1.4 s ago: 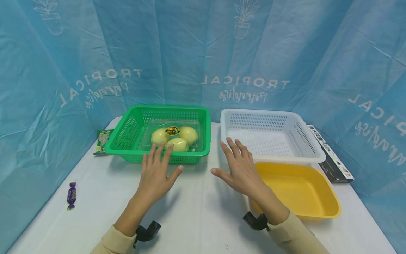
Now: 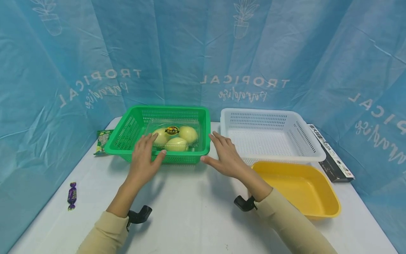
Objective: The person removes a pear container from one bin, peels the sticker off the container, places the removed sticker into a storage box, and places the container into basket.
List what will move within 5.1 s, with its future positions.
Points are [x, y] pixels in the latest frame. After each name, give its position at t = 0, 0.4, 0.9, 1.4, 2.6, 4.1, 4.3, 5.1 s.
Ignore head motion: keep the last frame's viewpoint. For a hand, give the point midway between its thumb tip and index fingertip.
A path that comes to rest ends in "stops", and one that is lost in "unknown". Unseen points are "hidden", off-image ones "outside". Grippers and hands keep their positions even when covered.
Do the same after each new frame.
left hand: [157, 142] [153, 138] [146, 132] [142, 129] [147, 128] [150, 128] stops

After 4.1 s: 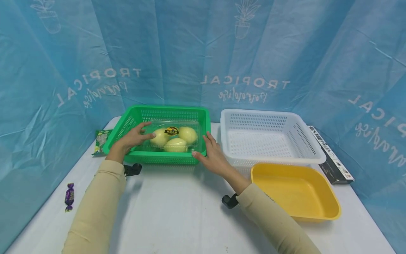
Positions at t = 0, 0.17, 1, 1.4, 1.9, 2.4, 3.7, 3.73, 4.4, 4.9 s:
clear plastic container of pears: [171, 136] [171, 136] [171, 136] [171, 136] [171, 135] [171, 133] [173, 131] [173, 131] [169, 130] [160, 125]
black and yellow sticker: [171, 131] [171, 131] [171, 131] [171, 131] [172, 130] [173, 128] [177, 126] [177, 126] [172, 125] [162, 117]
left hand: [150, 128] [150, 128] [152, 128] [151, 127] [150, 125] [149, 124] [151, 118] [151, 118] [145, 115] [133, 109]

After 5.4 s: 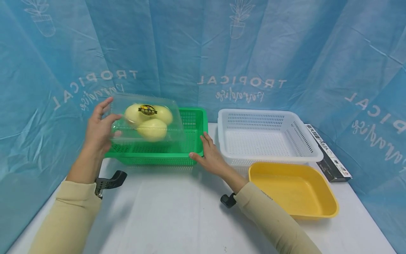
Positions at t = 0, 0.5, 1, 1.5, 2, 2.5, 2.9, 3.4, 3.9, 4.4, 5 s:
clear plastic container of pears: [146, 120] [143, 125] [142, 134] [144, 148] [147, 166] [151, 184] [157, 196] [164, 203] [168, 202] [172, 200] [178, 199]
black and yellow sticker: [147, 110] [144, 113] [144, 122] [145, 136] [147, 155] [151, 173] [159, 186] [166, 191] [169, 191] [172, 189] [176, 188]
left hand: [113, 105] [105, 109] [102, 120] [101, 137] [99, 157] [104, 173] [116, 184] [127, 187] [132, 188] [137, 188] [144, 187]

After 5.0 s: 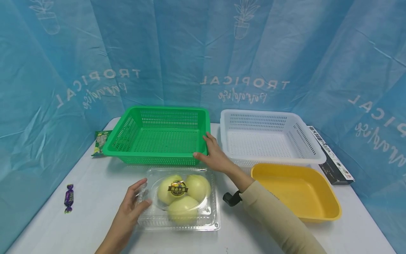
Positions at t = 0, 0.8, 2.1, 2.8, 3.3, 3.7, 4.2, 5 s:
clear plastic container of pears: [180, 199] [187, 199] [193, 199] [193, 200] [193, 200] hidden hidden [194, 199]
black and yellow sticker: [178, 188] [185, 188] [191, 189] stops
left hand: [146, 186] [154, 186] [161, 186] stops
right hand: [195, 143] [197, 146] [199, 149] [197, 160] [189, 172] [185, 181] [183, 186] [184, 188]

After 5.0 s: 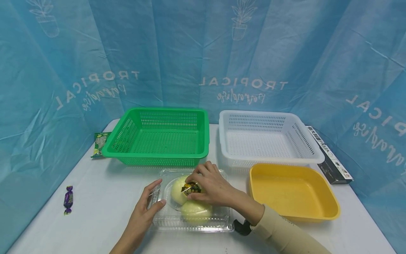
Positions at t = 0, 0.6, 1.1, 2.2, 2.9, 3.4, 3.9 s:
black and yellow sticker: [191, 189] [191, 189] [191, 188] [192, 188] [202, 181] [225, 171] [244, 168]
right hand: [183, 189] [185, 189] [186, 191] [189, 189] [199, 181] [221, 172] [241, 168]

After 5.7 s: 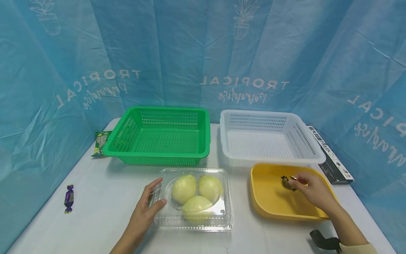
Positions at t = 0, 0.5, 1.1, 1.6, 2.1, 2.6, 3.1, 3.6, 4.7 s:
black and yellow sticker: [289, 183] [288, 189] [286, 194] stops
right hand: [283, 183] [283, 189] [281, 193] [280, 195] [278, 193] [278, 191] [280, 186] [287, 179] [305, 157]

